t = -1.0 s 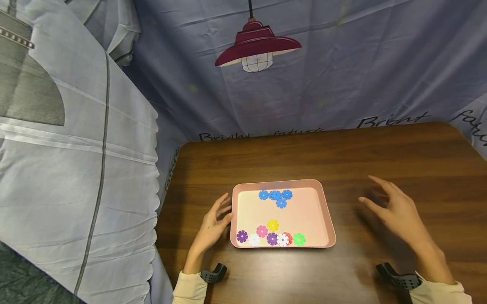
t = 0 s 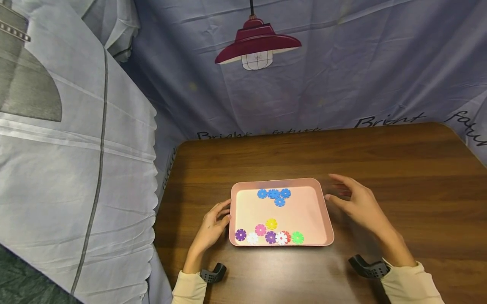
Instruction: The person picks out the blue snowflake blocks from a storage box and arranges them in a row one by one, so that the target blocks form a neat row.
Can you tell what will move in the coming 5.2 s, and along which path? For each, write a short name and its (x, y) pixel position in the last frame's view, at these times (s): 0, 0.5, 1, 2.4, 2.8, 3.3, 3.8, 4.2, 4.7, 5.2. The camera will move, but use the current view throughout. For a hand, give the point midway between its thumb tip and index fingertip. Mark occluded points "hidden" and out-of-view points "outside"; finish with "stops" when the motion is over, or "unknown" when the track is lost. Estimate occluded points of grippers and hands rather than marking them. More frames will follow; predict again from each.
right hand: (333, 186) (316, 183) (307, 183) (294, 191) (292, 192) (289, 194) stops

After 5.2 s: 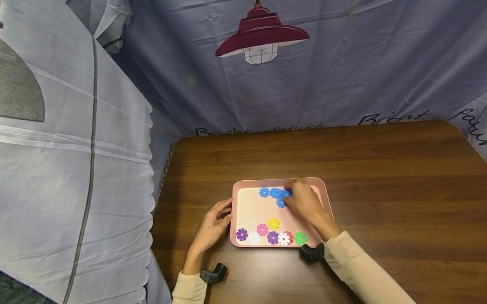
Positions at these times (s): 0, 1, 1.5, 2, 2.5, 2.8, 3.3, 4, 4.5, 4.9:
blue snowflake block: (286, 194) (288, 193) (294, 186) (305, 180) (323, 174) (333, 173) (345, 177) (359, 185) (358, 193) (357, 194)
right hand: (290, 194) (293, 195) (297, 187) (310, 179) (327, 174) (338, 173) (349, 177) (363, 185) (363, 192) (362, 194)

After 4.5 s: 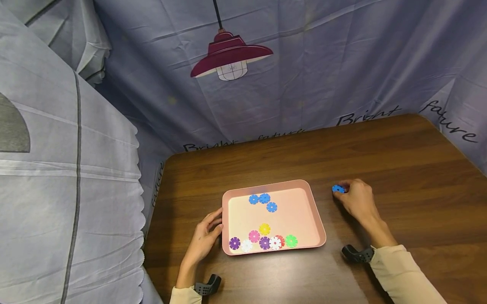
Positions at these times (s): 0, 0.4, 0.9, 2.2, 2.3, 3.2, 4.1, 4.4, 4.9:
right hand: (343, 189) (343, 190) (343, 192) (342, 192) (343, 193) (345, 190) (337, 167) (324, 165) (304, 168)

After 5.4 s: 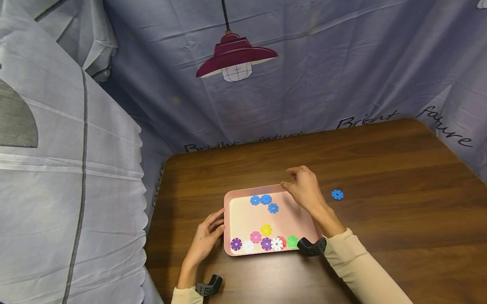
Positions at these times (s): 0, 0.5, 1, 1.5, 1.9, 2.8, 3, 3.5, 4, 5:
right hand: (290, 178) (283, 184) (278, 190) (275, 195) (275, 197) (273, 200) stops

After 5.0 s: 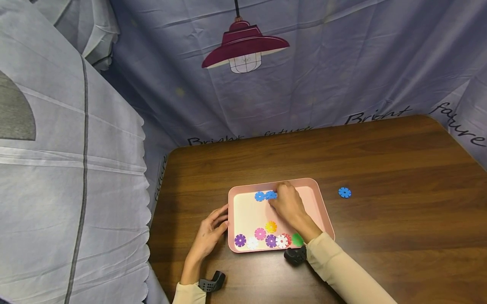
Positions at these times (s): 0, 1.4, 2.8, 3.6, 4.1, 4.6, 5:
blue snowflake block: (272, 195) (286, 186) (348, 175) (367, 181) (368, 186) (366, 188) (365, 190)
right hand: (278, 197) (292, 187) (354, 178) (372, 184) (374, 189) (372, 191) (371, 192)

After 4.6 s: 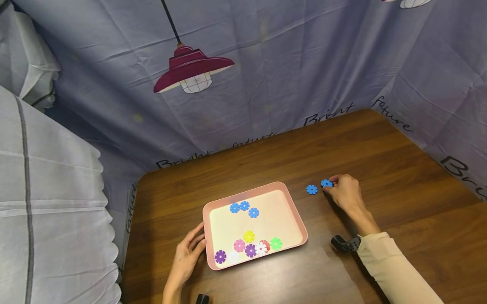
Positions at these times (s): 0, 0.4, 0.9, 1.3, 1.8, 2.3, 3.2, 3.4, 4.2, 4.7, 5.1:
right hand: (333, 185) (332, 186) (333, 187) (332, 187) (332, 186) (332, 182) (311, 176) (305, 177) (273, 195) (267, 203) (263, 208)

